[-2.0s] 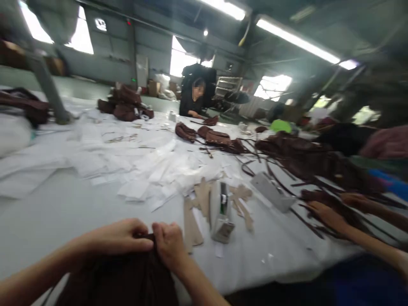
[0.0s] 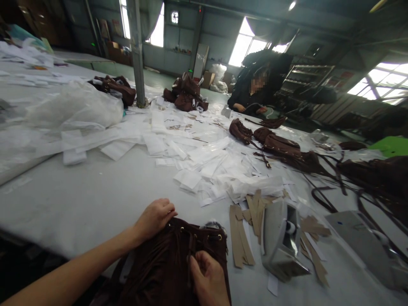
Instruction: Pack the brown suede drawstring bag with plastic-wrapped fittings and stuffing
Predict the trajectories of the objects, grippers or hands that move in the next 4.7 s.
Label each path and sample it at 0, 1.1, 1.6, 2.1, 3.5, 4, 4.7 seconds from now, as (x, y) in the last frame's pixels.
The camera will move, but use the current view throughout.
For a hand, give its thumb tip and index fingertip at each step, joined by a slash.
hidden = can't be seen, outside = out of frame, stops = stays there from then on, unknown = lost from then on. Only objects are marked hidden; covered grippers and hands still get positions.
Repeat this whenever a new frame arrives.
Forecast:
brown suede drawstring bag: (171, 268) (182, 277) (187, 275) (184, 274) (166, 266) (165, 261) (167, 265)
left hand: (177, 210)/(172, 218) (192, 240)/(187, 247) (196, 235)/(191, 236) (205, 242)/(201, 246) (161, 226)/(156, 230) (157, 205)/(150, 218) (143, 247)/(169, 223)
right hand: (191, 254)/(191, 269) (219, 272)/(208, 266) (212, 224)/(210, 236) (213, 231)/(211, 243) (199, 221)/(201, 237) (202, 232)/(202, 246) (189, 253)/(183, 255)

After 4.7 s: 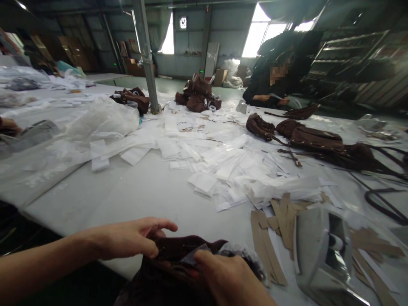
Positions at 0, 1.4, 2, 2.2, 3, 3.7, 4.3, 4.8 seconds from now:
brown suede drawstring bag: (178, 279) (166, 281) (163, 279) (164, 278) (177, 281) (174, 277) (180, 273) (175, 270)
left hand: (153, 257)/(180, 231) (148, 251)/(175, 229) (147, 250)/(169, 230) (144, 252)/(166, 234) (193, 245)/(198, 245) (192, 223)/(192, 228) (197, 268)/(190, 276) (197, 286)/(192, 302)
right hand: (202, 268)/(196, 269) (191, 245)/(184, 245) (190, 243)/(189, 250) (195, 245)/(193, 251) (225, 251)/(213, 247) (218, 243)/(213, 248) (185, 276)/(180, 290) (220, 244)/(218, 260)

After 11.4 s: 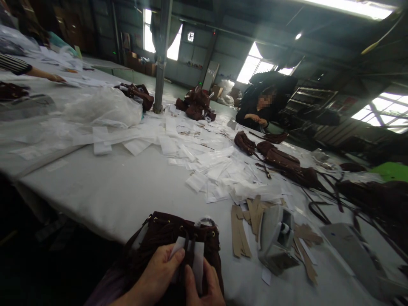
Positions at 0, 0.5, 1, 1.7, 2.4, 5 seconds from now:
white wrapping sheet: (189, 258) (184, 254) (178, 260) (177, 257) (177, 264) (177, 258)
left hand: (189, 246)/(191, 257) (187, 250)/(186, 265) (183, 244)/(178, 256) (182, 252)/(182, 254) (172, 276)/(185, 258) (183, 251)/(182, 257)

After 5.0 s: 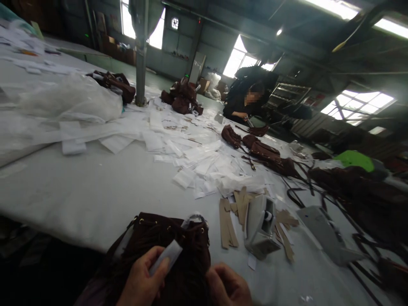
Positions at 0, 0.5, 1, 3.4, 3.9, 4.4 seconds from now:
left hand: (172, 252)/(172, 257) (169, 263)/(172, 261) (171, 252)/(171, 267) unknown
right hand: (212, 269)/(209, 281) (173, 249)/(176, 274) (179, 255)/(173, 256) (274, 258)/(264, 264) unknown

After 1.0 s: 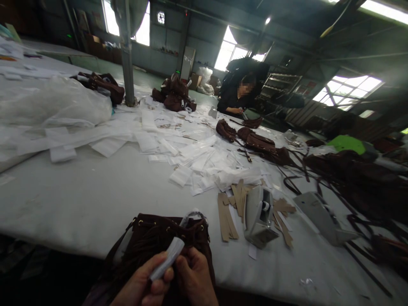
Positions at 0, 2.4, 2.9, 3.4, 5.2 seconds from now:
right hand: (176, 253)/(172, 255) (272, 245)/(263, 251) unknown

